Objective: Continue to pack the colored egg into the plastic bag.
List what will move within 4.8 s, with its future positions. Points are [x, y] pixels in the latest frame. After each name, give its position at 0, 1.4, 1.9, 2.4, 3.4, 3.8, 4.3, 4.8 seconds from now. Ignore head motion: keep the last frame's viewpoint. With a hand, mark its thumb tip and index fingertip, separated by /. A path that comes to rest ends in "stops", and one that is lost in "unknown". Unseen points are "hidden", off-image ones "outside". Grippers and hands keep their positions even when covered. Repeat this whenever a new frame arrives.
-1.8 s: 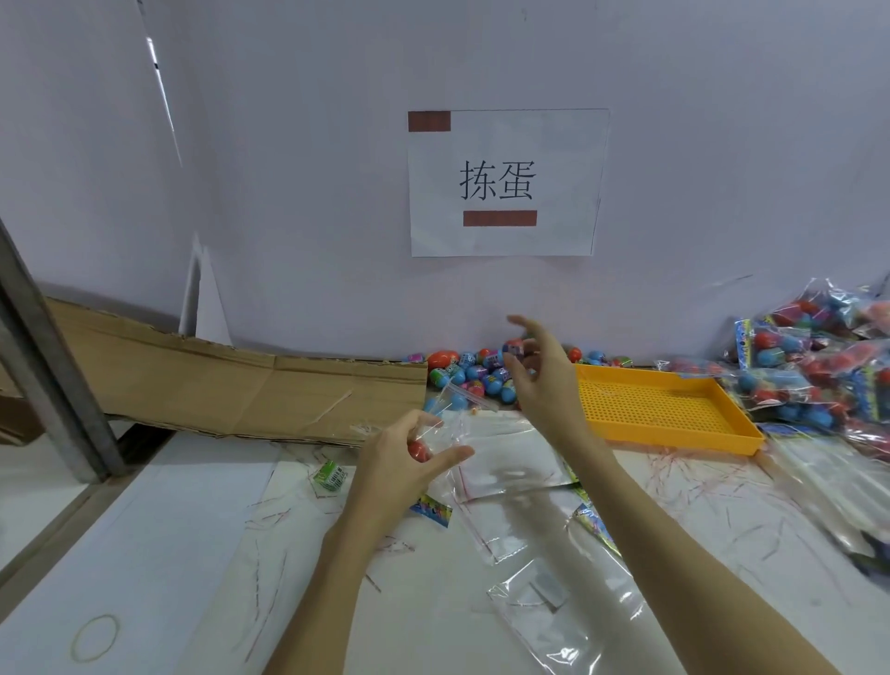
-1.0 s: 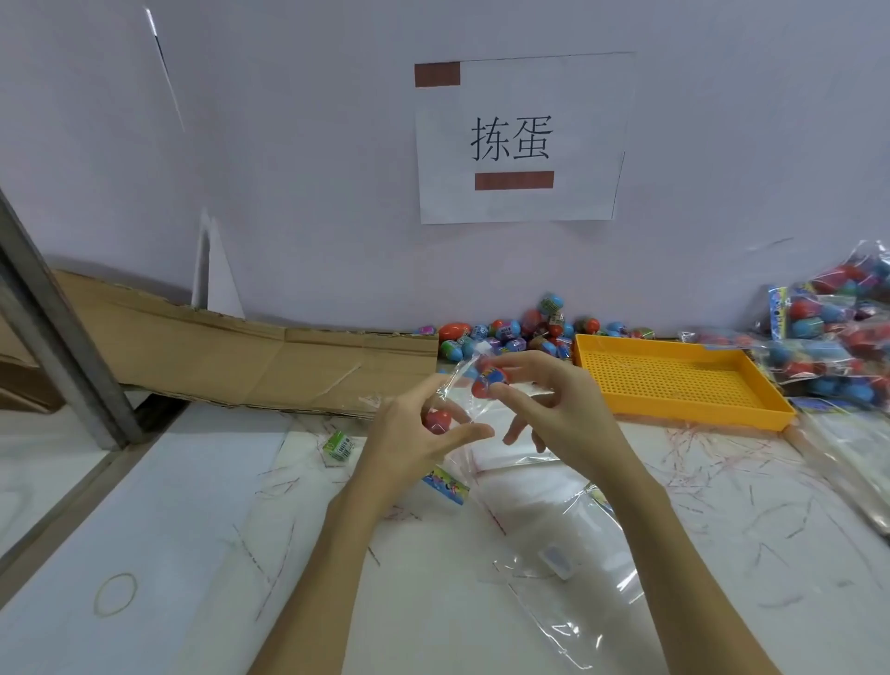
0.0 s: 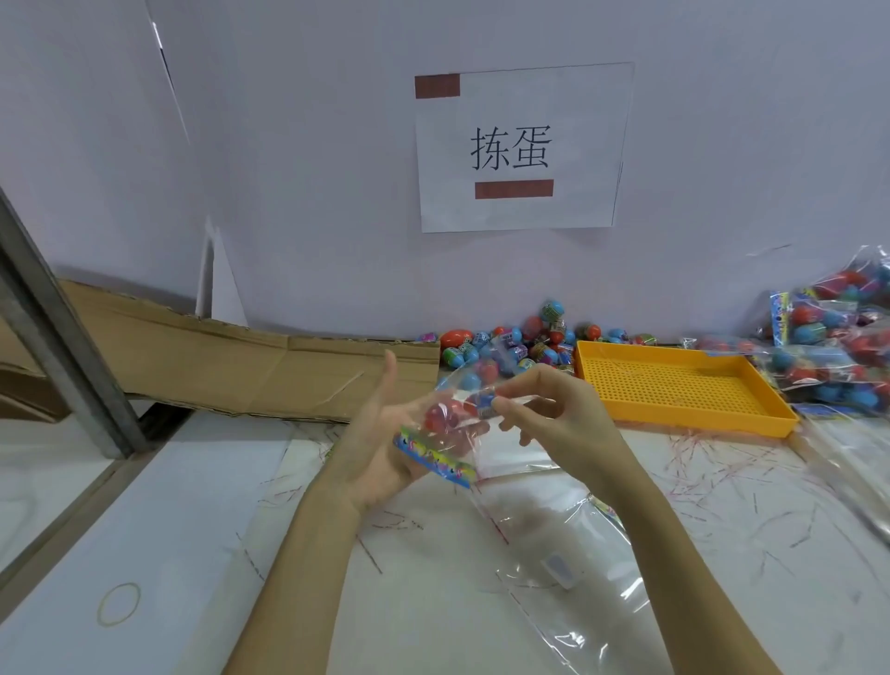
clear plastic bag with colorful header: [456, 415] [450, 408] [442, 404] [464, 418] [431, 418] [440, 417] [448, 427] [452, 428]
blue and red toy egg: [481, 404] [463, 405] [442, 415] [441, 425] [438, 443] [448, 449] stops
red toy egg: hidden hidden hidden hidden [494, 353] [456, 360] [466, 377] [449, 408]
left hand: [410, 355]/[471, 387] [444, 380]/[454, 387] [447, 381]/[445, 379] [496, 445]/[485, 397] [469, 417]/[433, 391] [478, 418]/[444, 386] [481, 422]/[450, 377] [474, 419]/[459, 385]
right hand: [495, 401]/[500, 396] [473, 408]/[476, 390] [480, 405]/[459, 398] [485, 422]/[458, 424] [488, 354]/[487, 342] [463, 368]/[464, 343] [474, 383]/[469, 358] [467, 396]/[460, 390]

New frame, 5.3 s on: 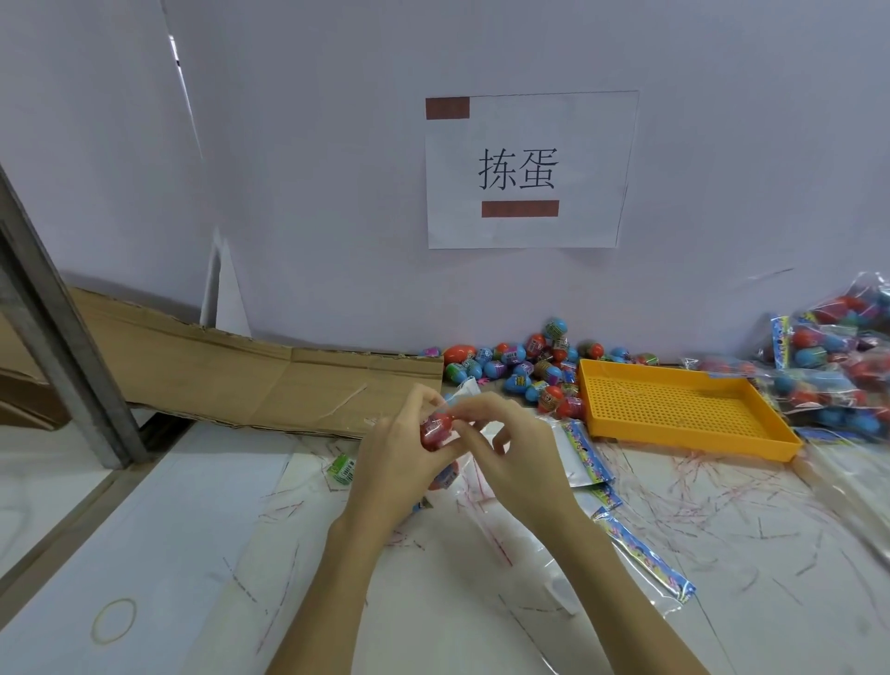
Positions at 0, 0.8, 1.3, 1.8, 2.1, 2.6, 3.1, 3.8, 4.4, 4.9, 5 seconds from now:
clear plastic bag with colorful header: [442, 452] [429, 438] [429, 432] [440, 437] [451, 442] [451, 446] [452, 444] [454, 448] [459, 456] [465, 428] [475, 436]
blue and red toy egg: [444, 475] [439, 463] [450, 447] [457, 458] [458, 468] [456, 475] [456, 470] [465, 472] [473, 473] [482, 445] [493, 444]
red toy egg: [437, 430] [412, 418] [408, 414] [420, 417] [433, 426] [444, 436] [443, 430] [446, 433] [447, 430] [444, 414] [453, 423]
red and orange toy egg: hidden hidden hidden [546, 383] [519, 387] [477, 403] [484, 393] [484, 415] [480, 419] [476, 395] [471, 400]
left hand: [471, 432]/[439, 401] [455, 410]/[422, 406] [450, 403]/[427, 390] [464, 416]/[439, 390] [478, 433]/[451, 401] [484, 438]/[460, 396] [483, 446]/[460, 391] [478, 442]/[473, 393] [489, 429]/[468, 392] [434, 382]/[451, 382] [438, 397]/[450, 393]
right hand: [459, 422]/[447, 410] [508, 405]/[486, 388] [538, 395]/[532, 379] [522, 361]/[522, 358] [516, 379]/[518, 369] [482, 412]/[471, 386] [494, 401]/[480, 377] [480, 422]/[464, 409] [489, 407]/[476, 404] [482, 410]/[507, 367] [492, 407]/[498, 383]

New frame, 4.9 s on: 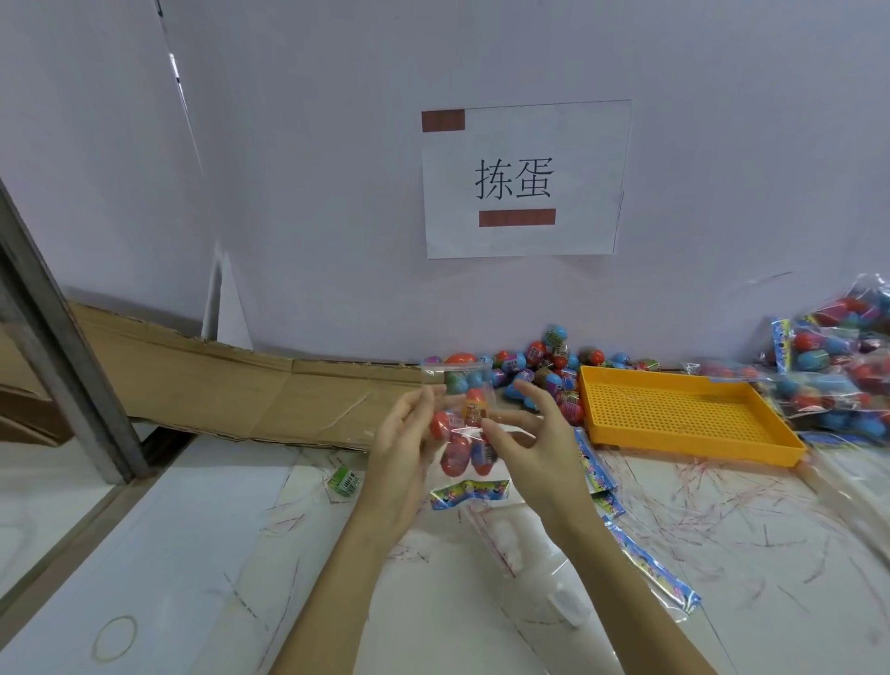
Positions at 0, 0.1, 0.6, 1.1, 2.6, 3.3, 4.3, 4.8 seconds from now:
clear plastic bag with colorful header: [464, 438] [475, 446] [481, 466] [464, 479] [467, 504] [424, 457] [469, 475] [481, 480]
blue and red toy egg: [483, 455] [493, 454] [500, 485] [480, 503] [480, 526] [436, 473] [483, 495] [497, 499]
red toy egg: [444, 425] [452, 433] [465, 456] [459, 464] [461, 484] [413, 448] [458, 463] [467, 469]
red and orange toy egg: [476, 405] [470, 409] [491, 442] hidden [486, 484] [438, 435] [487, 454] [496, 458]
left hand: [433, 392]/[450, 392] [437, 408]/[449, 403] [441, 410]/[454, 413] [453, 416]/[460, 408] [465, 430]/[474, 426] [385, 400]/[399, 402] [433, 410]/[448, 414] [441, 433]/[447, 419]
right hand: [482, 420]/[506, 376] [492, 417]/[497, 392] [500, 400]/[489, 414] [469, 424]/[471, 406] [476, 433]/[474, 421] [587, 401]/[589, 403] [495, 424]/[492, 419] [511, 423]/[507, 421]

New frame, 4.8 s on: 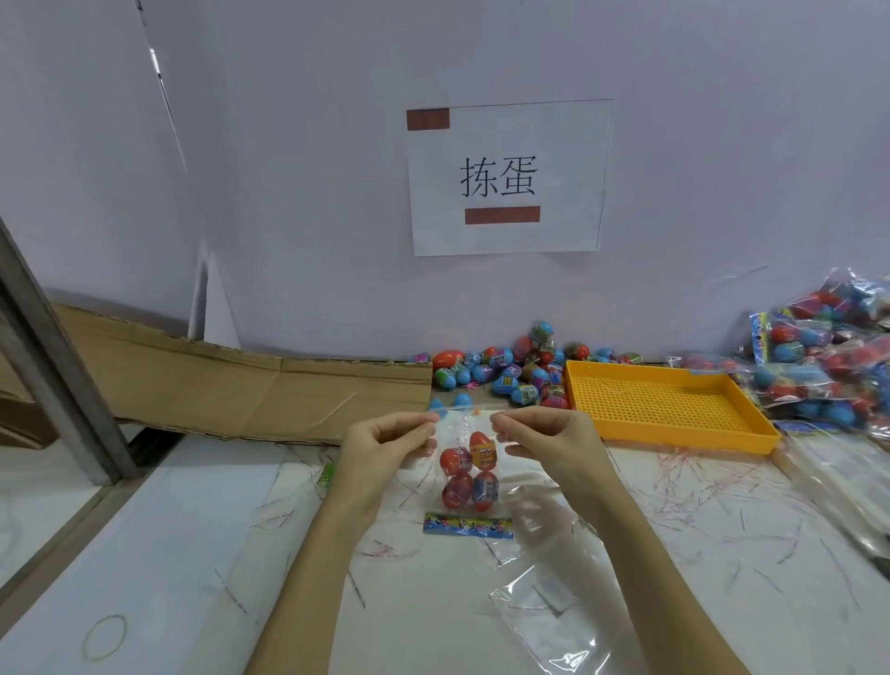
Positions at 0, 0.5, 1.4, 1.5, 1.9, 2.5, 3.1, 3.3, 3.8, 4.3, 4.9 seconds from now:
clear plastic bag with colorful header: [469, 473] [461, 474] [455, 470] [461, 473] [460, 456] [464, 449] [459, 433] [449, 478] [445, 438] [442, 446] [425, 440]
blue and red toy egg: [484, 491] [477, 489] [470, 488] [475, 491] [478, 449] [479, 435] [465, 419] [438, 469] [440, 455] [429, 464] hidden
red toy egg: [455, 462] [450, 460] [443, 457] [444, 465] [436, 460] [451, 465] [457, 454] [461, 509] [469, 428] [462, 436] hidden
red and orange toy egg: [483, 451] [479, 451] [470, 448] [470, 453] [445, 431] [444, 435] [431, 440] [432, 506] [476, 460] [466, 469] hidden
left hand: [429, 428]/[434, 414] [426, 425]/[428, 408] [426, 431]/[431, 411] [427, 433]/[437, 402] [433, 414]/[431, 409] [432, 410]/[438, 413] [411, 419]/[419, 427] [448, 413]/[457, 426] [399, 397]/[420, 422] [403, 389]/[414, 401] [400, 382]/[428, 418]
right hand: [497, 416]/[494, 415] [505, 430]/[494, 421] [493, 433]/[485, 421] [486, 432]/[479, 421] [476, 416]/[468, 400] [488, 399]/[476, 409] [495, 417]/[481, 418] [469, 436]/[459, 435] [477, 408]/[461, 422] [476, 404]/[459, 414] [449, 428]/[441, 402]

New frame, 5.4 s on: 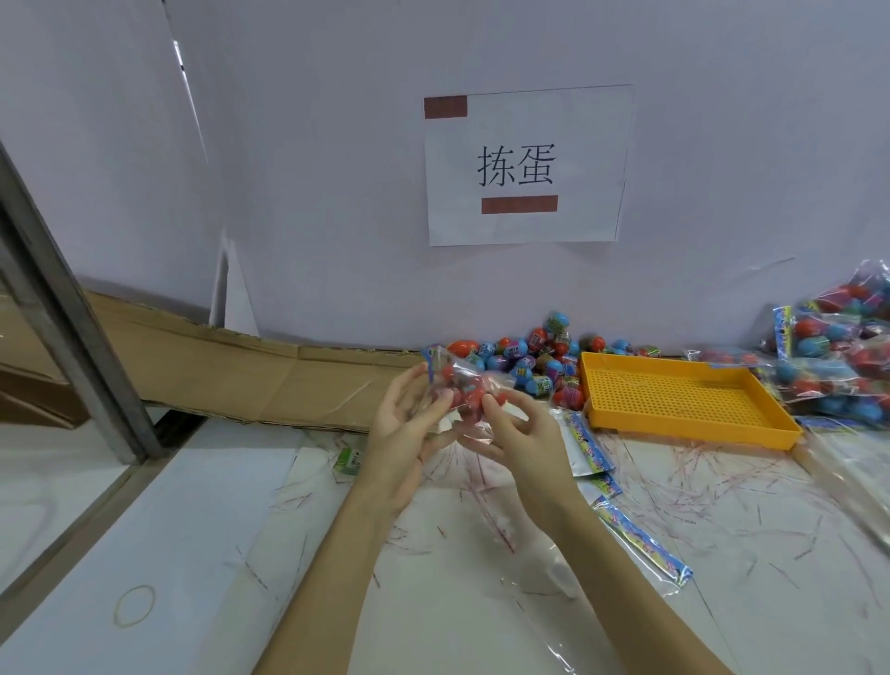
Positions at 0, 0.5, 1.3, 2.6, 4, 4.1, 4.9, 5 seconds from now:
clear plastic bag with colorful header: [466, 392] [473, 440] [473, 460] [455, 422] hidden hidden hidden hidden
blue and red toy egg: hidden hidden [454, 467] [437, 401] hidden hidden hidden hidden
second clear plastic bag with colorful header: hidden hidden hidden hidden [524, 442] [524, 442] [484, 384] [483, 386]
left hand: [452, 391]/[433, 364] [423, 377]/[432, 373] [442, 392]/[448, 405] [414, 377]/[435, 404] [539, 479]/[546, 448] [506, 453]/[517, 427] [468, 395]/[451, 378] [473, 408]/[463, 390]
right hand: [482, 398]/[487, 386] [491, 391]/[480, 378] [496, 400]/[485, 444] [492, 395]/[472, 400] [596, 360]/[555, 365] [585, 366]/[550, 373] [511, 395]/[494, 393] [509, 397]/[490, 397]

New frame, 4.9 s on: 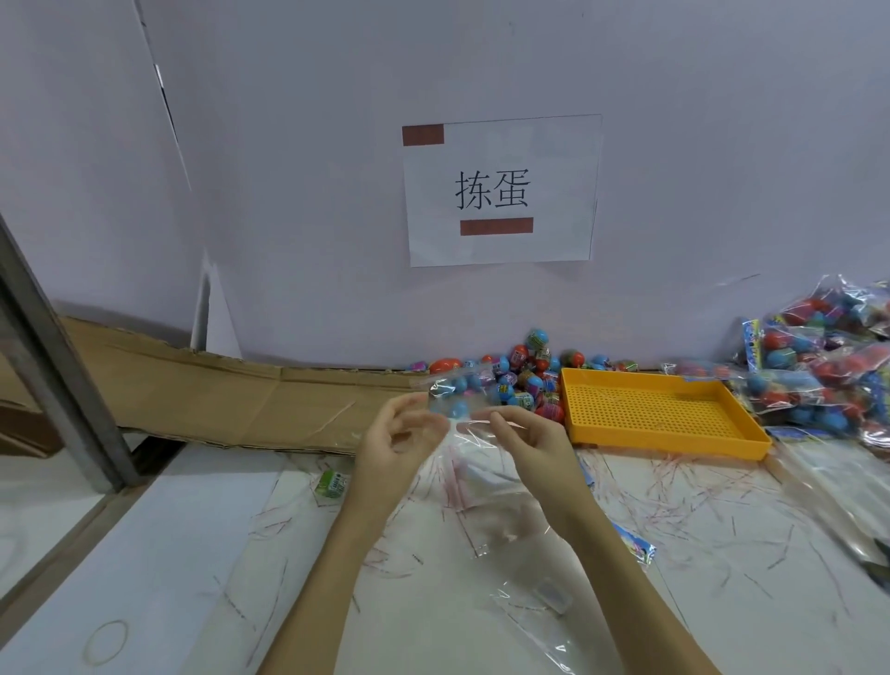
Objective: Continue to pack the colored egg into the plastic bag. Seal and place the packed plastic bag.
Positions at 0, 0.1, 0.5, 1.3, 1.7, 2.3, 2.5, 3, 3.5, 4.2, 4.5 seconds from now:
second clear plastic bag with colorful header: [462, 404] [461, 406] [461, 458] [431, 466] [438, 454] [456, 417] [458, 416] [462, 420] [451, 464] [430, 427] [426, 428]
left hand: [447, 415]/[431, 397] [452, 427]/[442, 410] [442, 428]/[448, 436] [448, 456]/[434, 424] [452, 444]/[446, 426] [437, 421]/[439, 430] [437, 426]/[438, 432] [407, 414]/[391, 381] [460, 475]/[475, 415] [441, 437]/[426, 420] [443, 436]/[425, 419]
right hand: [489, 414]/[473, 412] [487, 415]/[469, 416] [474, 417]/[468, 387] [476, 413]/[471, 434] [482, 415]/[467, 429] [495, 417]/[472, 412] [480, 418]/[457, 414] [482, 421]/[461, 408] [454, 460]/[435, 476] [542, 407]/[526, 382] [547, 405]/[539, 398]

